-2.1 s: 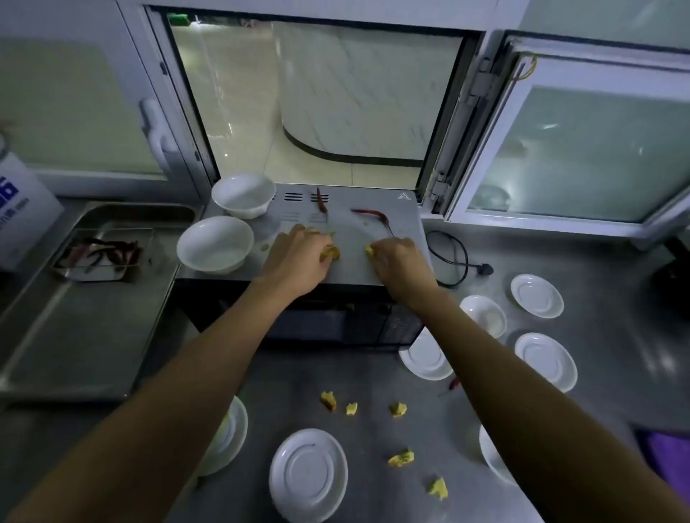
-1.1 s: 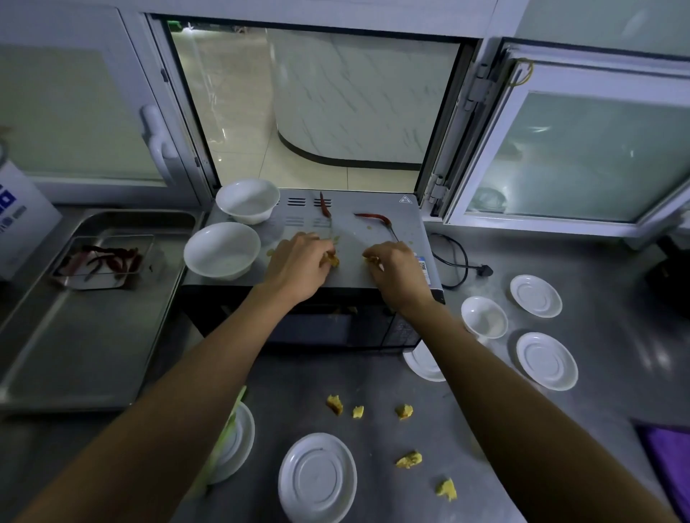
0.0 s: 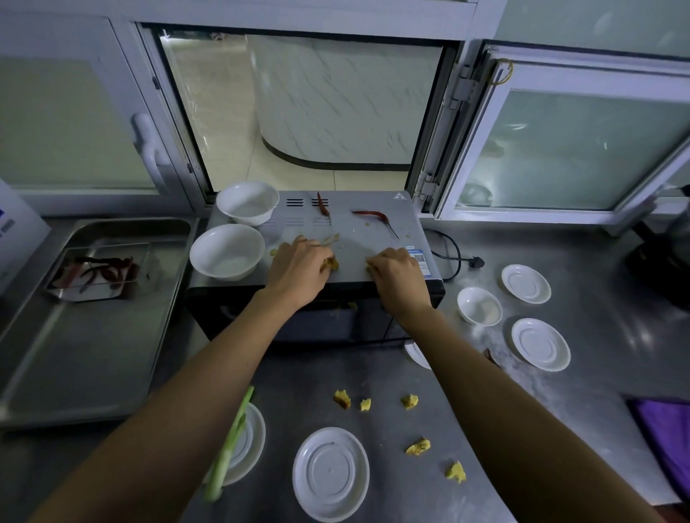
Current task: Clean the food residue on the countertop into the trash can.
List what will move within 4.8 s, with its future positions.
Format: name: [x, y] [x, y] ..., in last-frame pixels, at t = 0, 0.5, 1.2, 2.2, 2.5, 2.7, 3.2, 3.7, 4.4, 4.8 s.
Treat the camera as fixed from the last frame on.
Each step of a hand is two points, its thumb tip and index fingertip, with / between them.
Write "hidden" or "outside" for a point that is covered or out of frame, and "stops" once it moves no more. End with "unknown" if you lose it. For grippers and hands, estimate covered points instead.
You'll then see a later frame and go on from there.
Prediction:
yellow-brown food scrap: [332, 264] [338, 264] [503, 310] outside outside outside outside outside hidden hidden
small yellow food scrap: [370, 265] [375, 260] [557, 324] outside outside outside outside hidden hidden hidden
left hand: [327, 261]/[330, 259] [337, 265]/[340, 257] [493, 311]/[502, 305] outside outside outside outside outside outside outside
right hand: [377, 270]/[374, 269] [383, 267]/[379, 265] [569, 336]/[559, 330] outside outside outside outside outside outside outside

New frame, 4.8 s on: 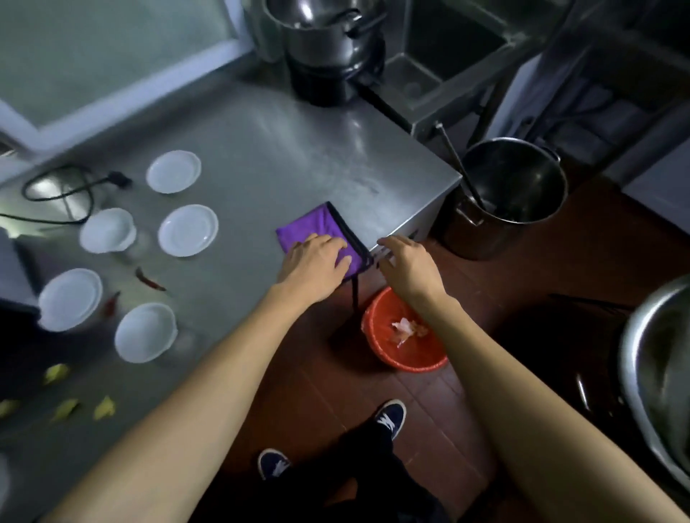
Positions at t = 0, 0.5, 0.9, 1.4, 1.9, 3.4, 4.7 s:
yellow-brown food scrap: outside outside outside outside outside outside [130, 382]
small yellow food scrap: [6, 408] [6, 408] [6, 408] [6, 408] [6, 408] [8, 417] [163, 381]
left hand: [349, 255]/[343, 244] [122, 321]/[124, 308] outside outside outside outside [119, 393]/[119, 380]
right hand: [388, 260]/[381, 244] [165, 304]/[162, 283] [13, 381]/[7, 363] outside outside outside/[5, 408] [159, 395]/[161, 384]

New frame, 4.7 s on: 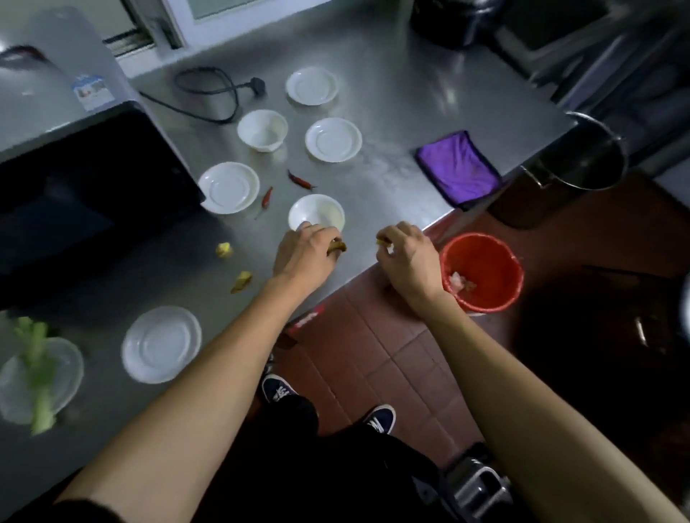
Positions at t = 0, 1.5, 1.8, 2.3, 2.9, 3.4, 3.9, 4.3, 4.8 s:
yellow-brown food scrap: [337, 246] [507, 250] [492, 263] [492, 265] hidden hidden hidden hidden hidden
small yellow food scrap: [382, 242] [530, 266] [511, 279] [501, 271] hidden hidden hidden hidden hidden
left hand: [337, 250]/[335, 240] [509, 251]/[508, 248] [495, 264]/[493, 261] [490, 263]/[489, 260] [506, 259]/[502, 255] [561, 232]/[553, 224] [567, 176]/[555, 165] [489, 171]/[473, 161] [345, 235]/[328, 221]
right hand: [387, 249]/[384, 242] [532, 267]/[529, 268] [514, 280]/[512, 281] [509, 279]/[506, 276] [525, 272]/[521, 268] [578, 240]/[573, 235] [591, 179]/[582, 171] [517, 166]/[505, 150] [385, 217]/[371, 195]

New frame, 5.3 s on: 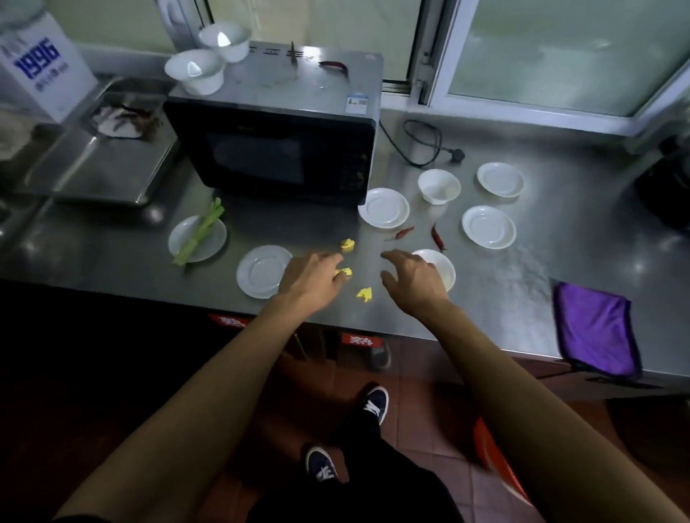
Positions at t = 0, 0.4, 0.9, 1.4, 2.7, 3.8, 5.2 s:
rounded yellow food scrap: [347, 245] [347, 245] [347, 245] [348, 245] [344, 246] [504, 315] [623, 452]
long yellow food scrap: [344, 272] [344, 272] [344, 272] [340, 272] [361, 254] [543, 349] [646, 494]
left hand: [345, 271]/[340, 255] [335, 249]/[328, 240] [332, 248]/[332, 244] [337, 247]/[344, 236] [341, 245]/[342, 240] [502, 312]/[506, 312] [622, 450]/[630, 451]
right hand: [384, 271]/[384, 254] [367, 254]/[366, 242] [356, 270]/[351, 263] [345, 273]/[345, 272] [360, 251]/[366, 255] [543, 353]/[546, 354] [653, 497]/[652, 497]

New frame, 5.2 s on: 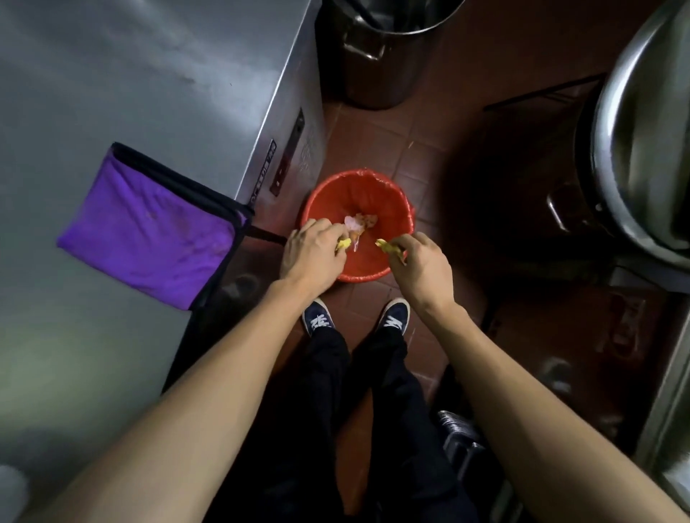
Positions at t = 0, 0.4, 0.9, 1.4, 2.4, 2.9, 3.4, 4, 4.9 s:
long yellow food scrap: [387, 247] [381, 245] [371, 239] hidden hidden hidden hidden hidden hidden
left hand: [341, 248]/[344, 237] [350, 244]/[353, 238] [345, 242]/[348, 237] [348, 235]/[349, 230] [362, 236]/[349, 213] [160, 357]/[135, 322] outside outside outside
right hand: [389, 249]/[390, 243] [387, 247]/[385, 246] [376, 242]/[374, 239] [377, 237]/[376, 232] [399, 234]/[389, 215] [224, 314]/[200, 279] outside outside outside

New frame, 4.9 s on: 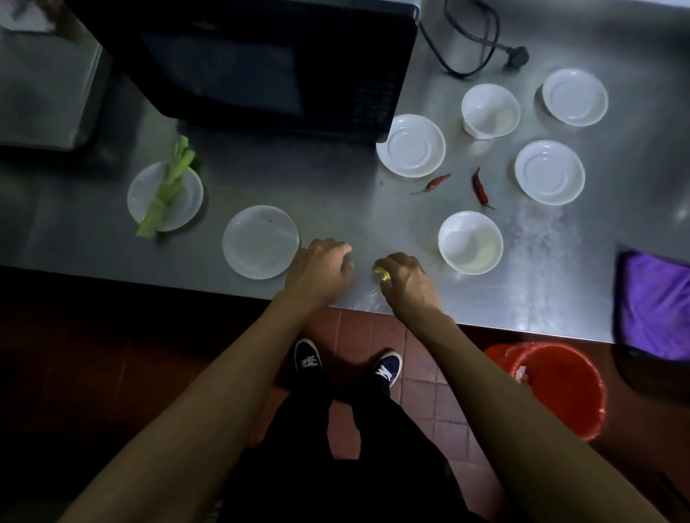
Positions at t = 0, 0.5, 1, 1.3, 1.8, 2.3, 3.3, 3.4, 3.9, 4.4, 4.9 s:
triangular yellow food scrap: [382, 273] [384, 275] [385, 282] [426, 289] [512, 304] [673, 440] [667, 469] [646, 459] [583, 425] [594, 409] [594, 409]
left hand: [346, 258]/[345, 250] [355, 261]/[355, 251] [355, 268]/[356, 257] [367, 264]/[370, 252] [460, 284]/[462, 268] [621, 395]/[620, 373] [640, 429]/[635, 419] [629, 424]/[623, 415] [565, 409]/[561, 403] [563, 406]/[559, 400] [658, 421]/[653, 411]
right hand: [393, 282]/[379, 267] [387, 275]/[389, 274] [393, 284]/[396, 285] [422, 285]/[422, 278] [517, 312]/[514, 307] [674, 449]/[671, 445] [652, 468]/[646, 461] [630, 458]/[624, 452] [570, 426]/[564, 423] [569, 422]/[565, 417] [662, 445]/[658, 431]

